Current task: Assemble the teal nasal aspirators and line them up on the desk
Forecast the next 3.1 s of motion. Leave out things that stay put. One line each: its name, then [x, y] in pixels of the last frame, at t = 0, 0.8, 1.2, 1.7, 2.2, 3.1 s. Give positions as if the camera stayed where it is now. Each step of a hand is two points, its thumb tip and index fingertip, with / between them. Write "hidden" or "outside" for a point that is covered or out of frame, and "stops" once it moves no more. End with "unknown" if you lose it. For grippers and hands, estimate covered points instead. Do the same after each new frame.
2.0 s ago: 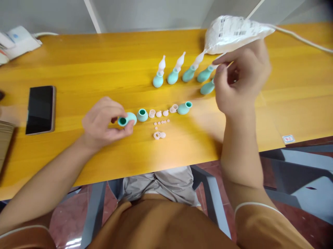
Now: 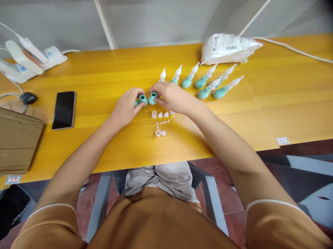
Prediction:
translucent pink collar ring: [154, 114] [156, 113] [146, 112] [134, 111] [135, 111] [132, 113]
translucent pink collar ring: [172, 112] [174, 110] [172, 115] [174, 112] [146, 112] [143, 112]
left hand: [142, 104]/[144, 96] [157, 114]/[157, 111] [149, 113]/[149, 113] [136, 111]/[136, 112] [134, 112]/[135, 114] [138, 111]/[136, 102]
right hand: [157, 99]/[149, 97] [177, 112]/[172, 109] [177, 117]/[167, 111] [174, 115]/[169, 115] [147, 110]/[145, 114] [147, 111]/[142, 112]

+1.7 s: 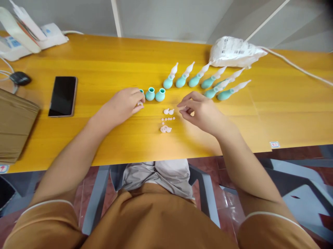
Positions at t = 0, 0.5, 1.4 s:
translucent pink collar ring: [183, 109] [153, 106] [151, 106]
left hand: [143, 104]/[142, 106] [140, 105]/[140, 107] [146, 103]/[145, 94]
right hand: [181, 111]/[176, 111] [154, 104]/[151, 108] [154, 105]/[149, 106]

